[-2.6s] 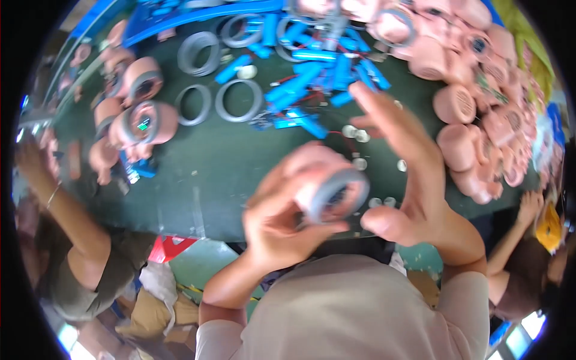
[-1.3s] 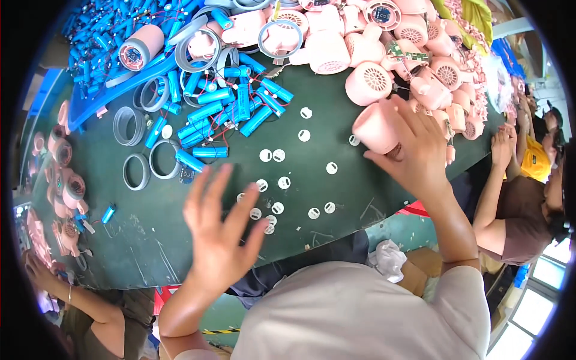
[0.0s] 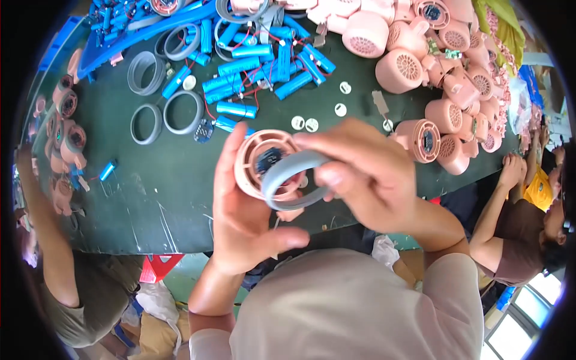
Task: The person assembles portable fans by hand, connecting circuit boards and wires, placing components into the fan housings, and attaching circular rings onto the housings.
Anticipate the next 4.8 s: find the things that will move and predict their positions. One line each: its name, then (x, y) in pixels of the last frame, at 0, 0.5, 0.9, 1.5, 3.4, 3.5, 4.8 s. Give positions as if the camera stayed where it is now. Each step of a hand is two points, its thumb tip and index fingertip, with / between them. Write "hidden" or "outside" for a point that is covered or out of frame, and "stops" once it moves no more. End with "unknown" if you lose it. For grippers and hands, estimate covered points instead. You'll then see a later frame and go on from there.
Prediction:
pink fan housing: (268, 165) (286, 191) (240, 192) (219, 222) (299, 208) (299, 208) (279, 179)
gray plastic ring: (299, 180) (300, 237) (317, 217) (293, 214) (309, 228) (309, 230) (279, 178)
left hand: (308, 242)/(234, 122) (319, 259)/(249, 141) (310, 240)/(190, 155) (274, 204)/(151, 216) (331, 280)/(282, 157) (331, 281)/(282, 159) (266, 243)/(231, 190)
right hand: (319, 172)/(298, 140) (301, 244)/(306, 203) (323, 203)/(324, 192) (315, 207)/(317, 202) (321, 212)/(327, 185) (321, 214)/(326, 187) (292, 96)/(286, 91)

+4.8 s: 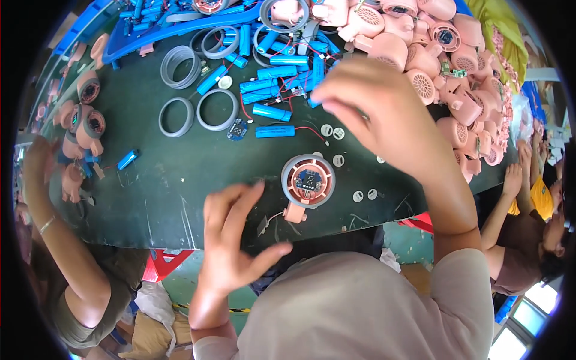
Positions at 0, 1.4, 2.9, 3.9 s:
pink fan housing: (432, 153) (432, 153) (425, 140) (378, 112)
blue battery with wires: (275, 131) (356, 207) hidden hidden
blue battery with wires: (272, 112) (272, 112) (272, 112) (318, 193)
left hand: (289, 243)/(262, 189) (295, 203)/(291, 187) (84, 165)/(77, 162) (341, 104)/(364, 88)
right hand: (329, 105)/(325, 99) (325, 200)/(322, 187) (380, 160)/(380, 140) (335, 189)/(332, 184)

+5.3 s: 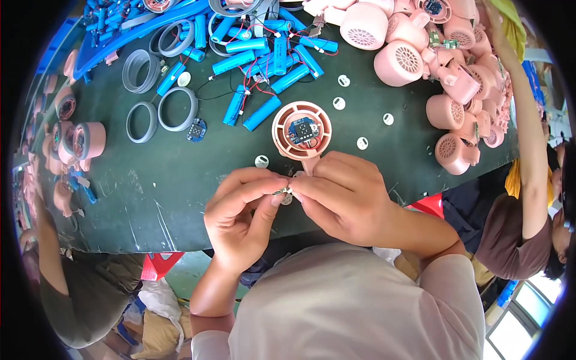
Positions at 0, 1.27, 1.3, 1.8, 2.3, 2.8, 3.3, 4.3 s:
pink fan housing: (301, 131) (281, 155) (279, 159) (219, 174) (260, 161) (251, 180) (265, 202) (88, 154)
pink fan housing: (399, 63) (399, 63) (399, 63) (399, 63) (399, 63) (399, 63) (399, 63) (292, 222)
gray plastic ring: (178, 109) (178, 87) (173, 83) (342, 106) (280, 189) (260, 221) (266, 202) (92, 157)
left hand: (277, 193)/(281, 180) (292, 176)/(256, 124) (288, 175)/(258, 126) (263, 193)/(183, 133) (302, 236)/(230, 116) (291, 251)/(230, 134) (292, 252)/(237, 161) (290, 249)/(161, 187)
right hand: (302, 193)/(303, 188) (189, 109)/(194, 91) (186, 109)/(195, 87) (390, 96)/(315, 53) (299, 198)/(257, 180) (257, 248)/(255, 249) (301, 235)/(261, 192) (331, 278)/(265, 162)

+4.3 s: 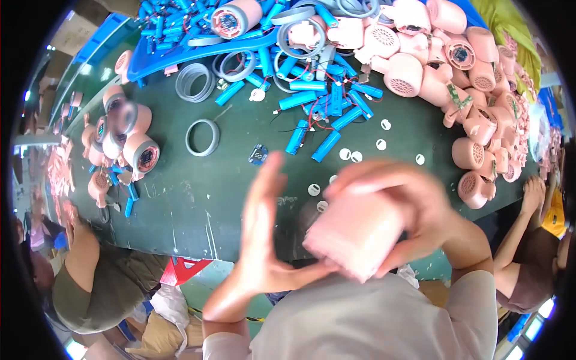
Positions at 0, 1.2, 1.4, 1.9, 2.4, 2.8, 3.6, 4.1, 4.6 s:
pink fan housing: (358, 232) (287, 197) (318, 194) (314, 202) (317, 205) (320, 230) (321, 174) (331, 172) (177, 162)
gray plastic ring: (203, 138) (370, 188) (353, 230) (336, 234) (319, 237) (337, 233) (321, 177) (336, 171) (169, 162)
blue battery with wires: (366, 90) (366, 90) (366, 90) (366, 90) (366, 90) (366, 90) (372, 90) (405, 110) hidden
left hand: (337, 262)/(266, 192) (304, 235)/(251, 160) (335, 255)/(294, 156) (334, 255)/(291, 160) (329, 252)/(305, 164) (345, 269)/(322, 197) (325, 214)/(299, 153) (314, 233)/(311, 219) (319, 204)/(319, 181)
right hand: (379, 280)/(349, 186) (393, 199)/(341, 151) (360, 231)/(341, 216) (395, 300)/(333, 270) (358, 290)/(333, 277) (348, 261)/(324, 275) (381, 92)/(383, 83) (456, 96)/(439, 87) (339, 200)/(338, 191)

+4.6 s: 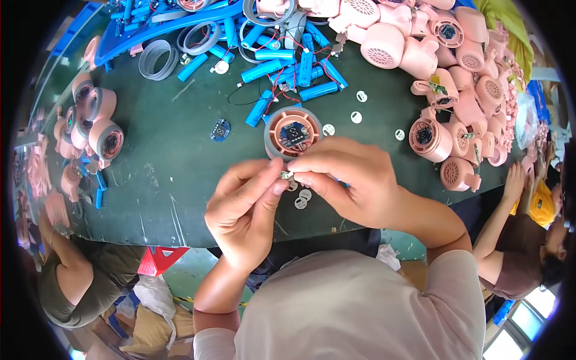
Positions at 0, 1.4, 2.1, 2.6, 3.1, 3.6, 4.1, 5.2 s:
pink fan housing: (430, 139) (432, 141) (305, 190) (314, 150) (315, 137) stops
gray plastic ring: (158, 60) (158, 60) (158, 60) (158, 60) (158, 60) (158, 60) (158, 60) (342, 78)
left hand: (279, 185)/(276, 160) (110, 171)/(78, 180) (248, 209)/(231, 196) (303, 207)/(308, 194) (299, 195)/(296, 175) (295, 195)/(295, 184) (300, 193)/(284, 151) (325, 103)/(330, 91)
right hand: (300, 180)/(297, 170) (426, 158)/(429, 114) (352, 127)/(368, 118) (358, 161)/(355, 154) (318, 192)/(321, 184) (313, 206)/(302, 180) (349, 59)/(351, 44) (372, 119)/(377, 78)

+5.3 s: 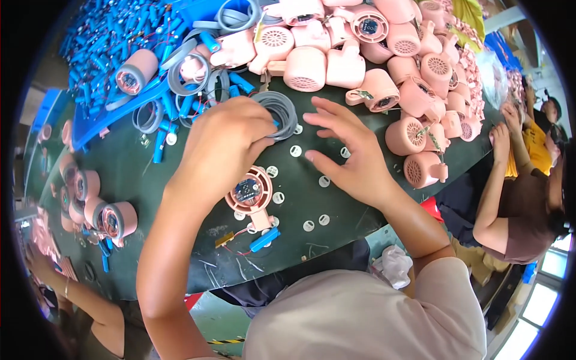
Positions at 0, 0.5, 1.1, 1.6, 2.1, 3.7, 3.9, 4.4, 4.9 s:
pink fan housing: (248, 190) (248, 190) (248, 190) (248, 190) (250, 208) (155, 228) (122, 195) (113, 180) (113, 180)
pink fan housing: hidden hidden hidden hidden hidden hidden hidden (344, 174) (321, 164)
gray plastic ring: (274, 115) (282, 193) (252, 221) (271, 241) (278, 227) (162, 231) (129, 197) (119, 176) (119, 176)
gray plastic ring: (276, 114) (309, 113) stops
blue battery with wires: (264, 239) (264, 239) (264, 239) hidden hidden (193, 284) (154, 266) (145, 264) (145, 264)
left hand: (265, 144)/(267, 132) (275, 232)/(276, 213) (244, 242)/(246, 242) (262, 270)/(235, 244) (284, 225)/(237, 179) (167, 233)/(145, 207) (133, 199)/(113, 179) (198, 248)/(179, 233) (250, 154)/(261, 134)
right hand: (314, 151)/(306, 111) (305, 208)/(294, 205) (283, 232)/(275, 228) (300, 217)/(293, 198) (278, 219)/(259, 193) (510, 194)/(509, 181) (422, 191)/(437, 171) (349, 206)/(347, 204) (364, 190)/(366, 189)

